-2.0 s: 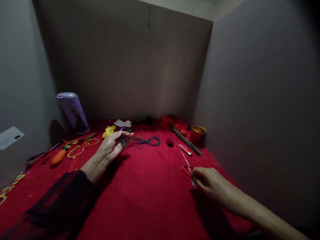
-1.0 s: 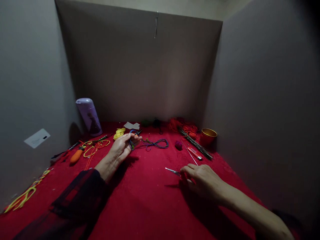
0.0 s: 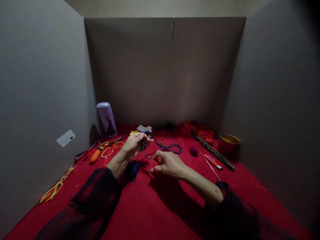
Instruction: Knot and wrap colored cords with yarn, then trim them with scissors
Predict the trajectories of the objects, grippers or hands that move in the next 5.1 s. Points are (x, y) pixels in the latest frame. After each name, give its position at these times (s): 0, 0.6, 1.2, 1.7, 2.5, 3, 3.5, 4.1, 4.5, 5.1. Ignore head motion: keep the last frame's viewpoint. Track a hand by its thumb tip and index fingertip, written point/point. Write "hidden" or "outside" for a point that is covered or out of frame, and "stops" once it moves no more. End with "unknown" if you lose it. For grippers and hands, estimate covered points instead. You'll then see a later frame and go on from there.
red-handled scissors: (154, 161) (153, 160) (150, 160) (148, 157) (154, 160) (154, 161) (150, 159) (151, 157) (155, 169) (155, 156)
left hand: (146, 134)/(146, 137) (145, 136)/(146, 138) (146, 138)/(148, 139) (148, 139)/(149, 139) (150, 140)/(150, 142) (153, 143)/(152, 146) (154, 146)/(154, 149) (156, 147)/(155, 150) (147, 141)/(149, 142) (145, 138)/(145, 140)
right hand: (153, 169)/(156, 161) (157, 166)/(155, 159) (154, 164)/(152, 160) (153, 165)/(149, 156) (162, 165)/(157, 163) (162, 163)/(156, 164) (158, 165)/(153, 161) (153, 165)/(151, 160) (161, 174)/(158, 170) (159, 163)/(158, 159)

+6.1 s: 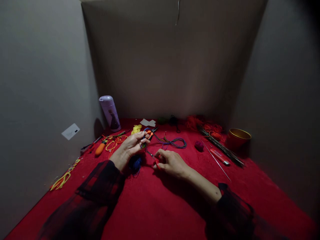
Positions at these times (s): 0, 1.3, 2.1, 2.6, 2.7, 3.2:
red-handled scissors: (154, 158) (153, 161) (153, 161) (152, 165) (154, 161) (160, 160)
left hand: (147, 134)/(146, 133) (152, 138)/(151, 137) (155, 139)/(154, 140) (153, 139)/(150, 140) stops
right hand: (156, 166)/(157, 160) (154, 170)/(156, 164) (153, 171)/(155, 166) (152, 174)/(151, 165) (154, 170)/(151, 160) (169, 163)/(164, 161)

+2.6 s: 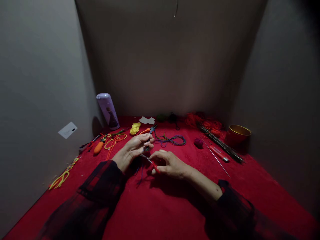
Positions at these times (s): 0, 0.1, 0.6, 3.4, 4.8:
red-handled scissors: (152, 163) (154, 159) (160, 158) (176, 167) (176, 167)
bundle of multicolored cords: (166, 140) (166, 140) (166, 140) (165, 159) (181, 173)
left hand: (152, 137)/(150, 138) (151, 136)/(151, 137) (150, 135)/(150, 137) (100, 173)/(92, 179) (183, 134)/(184, 134)
right hand: (152, 172)/(150, 163) (153, 168)/(151, 158) (169, 160)/(164, 159) (235, 119)/(225, 127) (188, 134)/(184, 143)

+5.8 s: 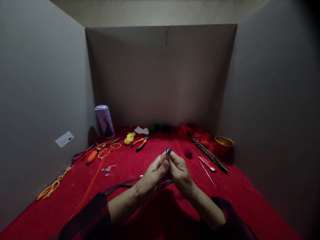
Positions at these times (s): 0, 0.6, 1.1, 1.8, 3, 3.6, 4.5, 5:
red-handled scissors: (159, 174) (159, 174) (159, 174) (159, 174) (159, 174) (159, 174) (169, 158) (165, 165)
bundle of multicolored cords: (164, 184) (167, 185) (159, 186) (152, 187) (161, 188) (161, 188) (158, 188) (154, 186)
left hand: (168, 160)/(177, 157) (166, 155)/(167, 163) (165, 160)/(163, 168) (162, 160)/(157, 170) (158, 159)/(158, 166) (154, 156)/(155, 163) stops
right hand: (165, 155)/(164, 164) (165, 152)/(161, 154) (166, 151)/(160, 158) (161, 155)/(156, 161) (212, 164)/(210, 164) (198, 163)/(195, 162) (171, 164)/(169, 160) (165, 175)/(163, 175)

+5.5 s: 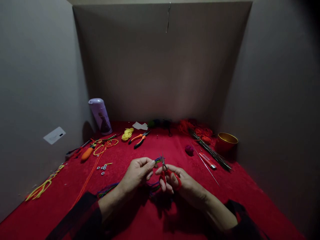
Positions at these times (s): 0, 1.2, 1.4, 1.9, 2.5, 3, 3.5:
red-handled scissors: (167, 173) (170, 173) (169, 171) (177, 166) (193, 161) (207, 150) (202, 146)
right hand: (171, 174)/(157, 173) (169, 169)/(162, 172) (169, 168)/(159, 171) (168, 168)/(169, 161) (189, 165)/(190, 160) (211, 159)/(207, 160) (204, 149)/(203, 149)

